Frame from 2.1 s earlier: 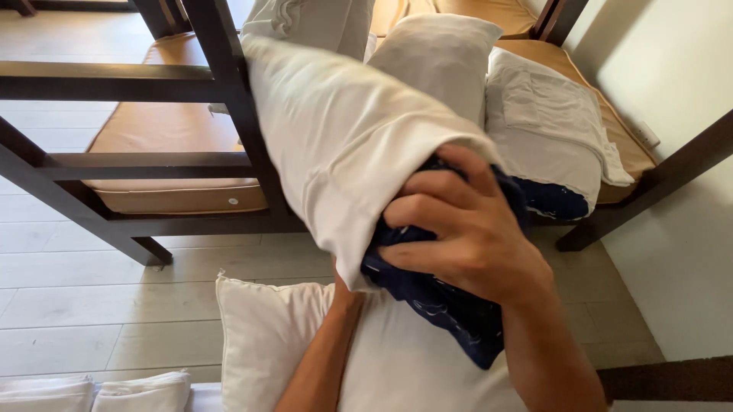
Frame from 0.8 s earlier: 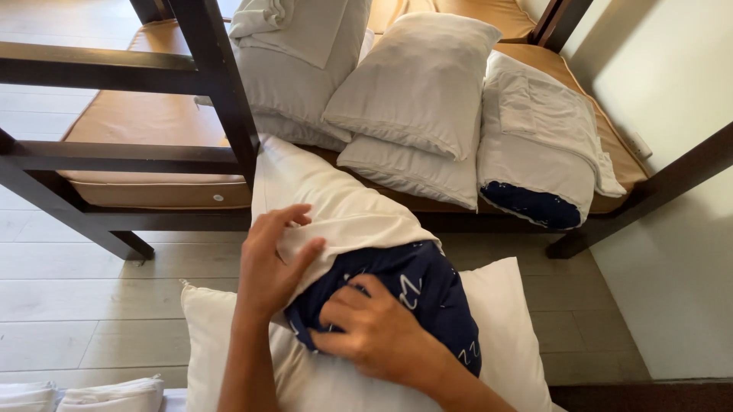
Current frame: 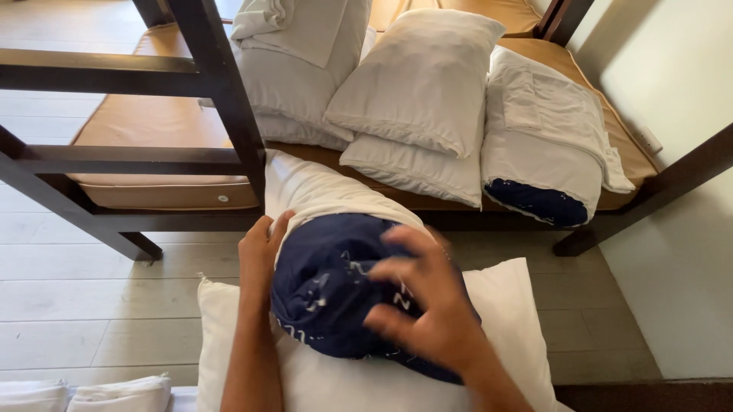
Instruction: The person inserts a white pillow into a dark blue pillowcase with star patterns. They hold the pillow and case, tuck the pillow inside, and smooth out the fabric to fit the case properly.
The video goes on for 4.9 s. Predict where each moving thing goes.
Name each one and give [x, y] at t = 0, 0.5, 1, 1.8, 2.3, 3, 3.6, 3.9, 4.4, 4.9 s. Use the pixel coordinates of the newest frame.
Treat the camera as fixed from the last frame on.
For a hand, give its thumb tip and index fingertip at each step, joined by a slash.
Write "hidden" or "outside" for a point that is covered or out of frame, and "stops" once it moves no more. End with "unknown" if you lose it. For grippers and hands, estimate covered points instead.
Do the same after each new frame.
white pillowcase: [321, 192] [244, 199] [227, 227] [271, 217] [280, 221] [265, 217] [256, 195] [276, 194] [275, 230] [278, 236]
navy star-patterned pillow: [355, 286] [450, 271] [394, 273] [406, 262] [417, 278] [411, 272] [488, 212] [398, 235] [403, 228] [429, 293]
left hand: [289, 215]/[273, 245] [284, 279]/[296, 303] [296, 239]/[302, 268] [222, 229]/[235, 236] [319, 255]/[296, 229] [291, 249]/[291, 247] [301, 271]/[297, 275] [296, 240]/[302, 235] [249, 215]/[241, 220] [321, 241]/[307, 225]
right hand: [364, 319]/[372, 276] [511, 200]/[490, 176] [389, 208]/[393, 218] [418, 245]/[428, 252] [370, 332]/[386, 331] [428, 227]/[479, 180] [483, 244]/[517, 221] [420, 251]/[444, 236] [428, 242]/[442, 249] [499, 366]/[496, 364]

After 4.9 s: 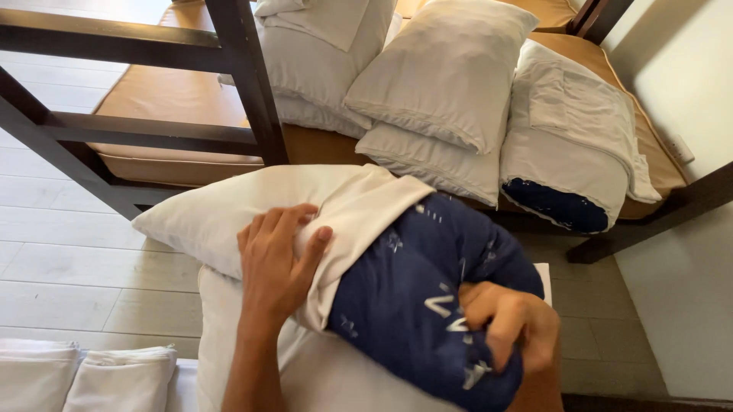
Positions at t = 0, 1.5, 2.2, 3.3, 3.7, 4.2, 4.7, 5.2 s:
white pillowcase: [286, 223] [284, 238] [269, 239] [268, 230] [302, 233] [308, 217] [277, 230] [320, 203]
navy star-patterned pillow: [435, 292] [439, 287] [443, 236] [459, 213] [468, 214] [485, 215] [445, 216] [492, 214]
left hand: [329, 230]/[316, 213] [289, 235]/[257, 246] [296, 225]/[300, 241] [335, 262]/[337, 214] [299, 220]/[299, 214] [310, 239]/[321, 235] [306, 226]/[322, 216] [365, 280]/[361, 259]
right hand: [503, 372]/[500, 369] [444, 257]/[436, 253] [337, 262]/[360, 226] [370, 269]/[368, 265] [413, 231]/[407, 233] [431, 208]/[431, 199] [349, 280]/[351, 275] [433, 213]/[419, 206]

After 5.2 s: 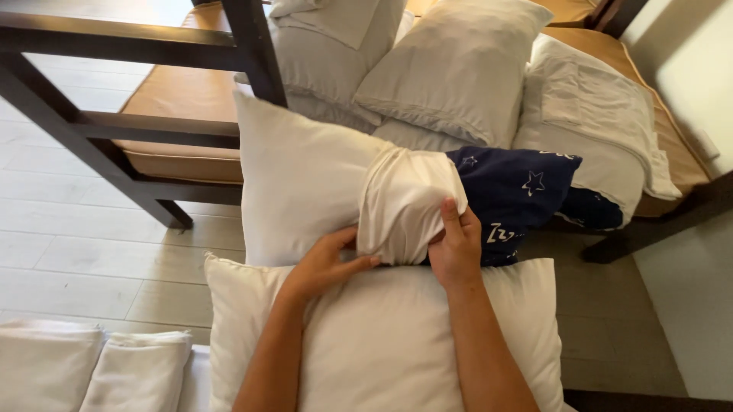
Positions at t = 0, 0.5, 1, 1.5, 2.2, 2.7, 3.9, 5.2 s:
white pillowcase: [338, 189] [354, 150] [290, 204] [297, 202] [306, 213] [344, 210] [308, 232] [308, 229]
navy star-patterned pillow: [510, 200] [536, 188] [445, 191] [449, 206] [512, 200] [560, 241] [497, 281] [502, 217]
left hand: [381, 264]/[377, 244] [364, 237]/[381, 227] [336, 217]/[326, 184] [327, 217]/[330, 195] [354, 237]/[340, 214] [364, 234]/[342, 226] [279, 244]/[289, 242] [373, 260]/[351, 236]
right hand: [450, 199]/[435, 193] [453, 245]/[471, 185] [402, 229]/[399, 231] [417, 225]/[413, 200] [440, 183]/[420, 180] [516, 186]/[505, 183] [454, 200]/[461, 183] [420, 306]/[433, 269]

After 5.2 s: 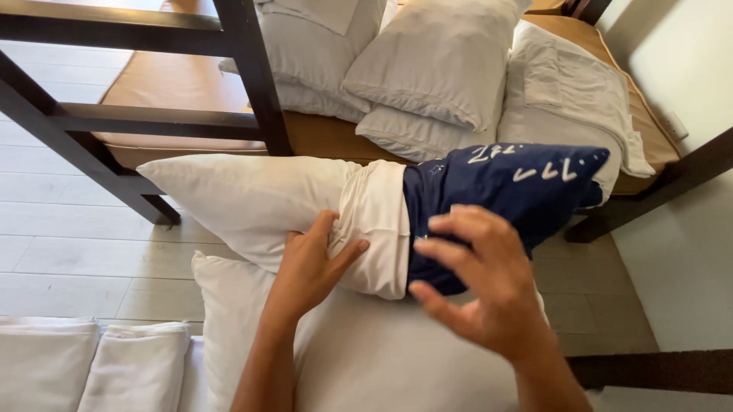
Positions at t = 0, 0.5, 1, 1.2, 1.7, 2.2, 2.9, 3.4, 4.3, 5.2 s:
white pillowcase: [298, 217] [287, 219] [284, 235] [273, 238] [270, 245] [275, 237] [301, 225] [310, 225] [319, 207] [302, 220]
navy star-patterned pillow: [487, 200] [488, 265] [492, 279] [478, 279] [463, 291] [478, 293] [474, 281] [467, 277] [473, 295] [467, 294]
left hand: [363, 246]/[340, 224] [283, 240]/[281, 233] [269, 243]/[264, 224] [282, 256]/[265, 238] [291, 272]/[282, 236] [364, 169]/[348, 123] [269, 301]/[245, 287] [301, 327]/[297, 305] [347, 228]/[309, 207] [251, 283]/[246, 288]
right hand: [409, 284]/[421, 248] [440, 258]/[449, 248] [440, 312]/[444, 298] [453, 331]/[463, 281] [408, 183]/[419, 202] [403, 224]/[412, 200] [435, 177]/[428, 172] [430, 180]/[428, 174] [422, 234]/[438, 196] [426, 239]/[441, 200]

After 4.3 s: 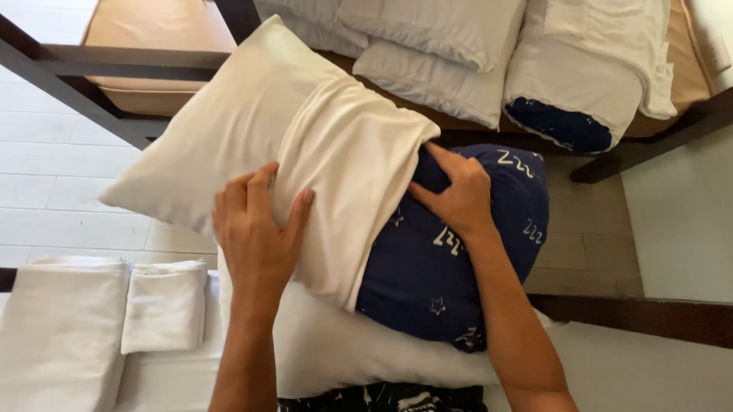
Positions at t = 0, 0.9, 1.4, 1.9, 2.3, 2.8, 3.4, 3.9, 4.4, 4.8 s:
white pillowcase: [286, 166] [279, 173] [281, 159] [279, 159] [257, 42] [273, 169] [261, 177] [259, 172] [265, 175] [277, 176]
navy star-patterned pillow: [452, 246] [446, 246] [448, 246] [446, 236] [610, 62] [493, 187] [488, 182] [500, 176] [507, 182] [500, 182]
left hand: [316, 188]/[276, 166] [230, 238]/[227, 242] [268, 204]/[245, 201] [321, 110]/[303, 106] [208, 164]/[175, 142] [307, 186]/[279, 165] [237, 200]/[224, 185] [256, 221]/[230, 199] [253, 195]/[215, 170] [277, 141]/[271, 132]
right hand: [405, 186]/[424, 145] [409, 191]/[426, 150] [408, 191]/[425, 154] [404, 179]/[421, 145] [465, 146]/[463, 155] [396, 273]/[392, 263] [420, 210]/[422, 185] [384, 224]/[382, 223] [385, 253]/[397, 212] [418, 195]/[417, 197]

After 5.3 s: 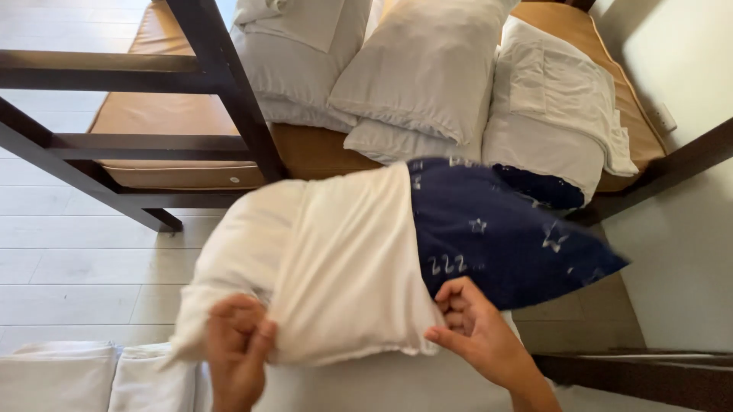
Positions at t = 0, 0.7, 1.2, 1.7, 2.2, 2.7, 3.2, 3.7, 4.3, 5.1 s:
white pillowcase: [315, 269] [304, 279] [300, 267] [304, 284] [306, 288] [281, 189] [280, 216] [287, 238] [300, 260] [287, 276]
navy star-patterned pillow: [498, 240] [494, 259] [487, 270] [486, 265] [484, 271] [537, 152] [490, 202] [505, 216] [465, 223] [457, 229]
left hand: [269, 328]/[251, 304] [286, 343]/[272, 310] [234, 201]/[221, 193] [238, 286]/[233, 277] [248, 327]/[227, 314] [235, 264]/[204, 228] [231, 195]/[204, 186] [272, 179]/[268, 192] [231, 324]/[242, 315] [178, 370]/[212, 357]
right hand: [427, 337]/[437, 305] [409, 198]/[405, 189] [418, 233]/[415, 216] [379, 275]/[387, 271] [414, 175]/[418, 151] [422, 189]/[444, 160] [417, 262]/[420, 248] [447, 261]/[422, 219] [427, 295]/[427, 295] [385, 198]/[391, 187]

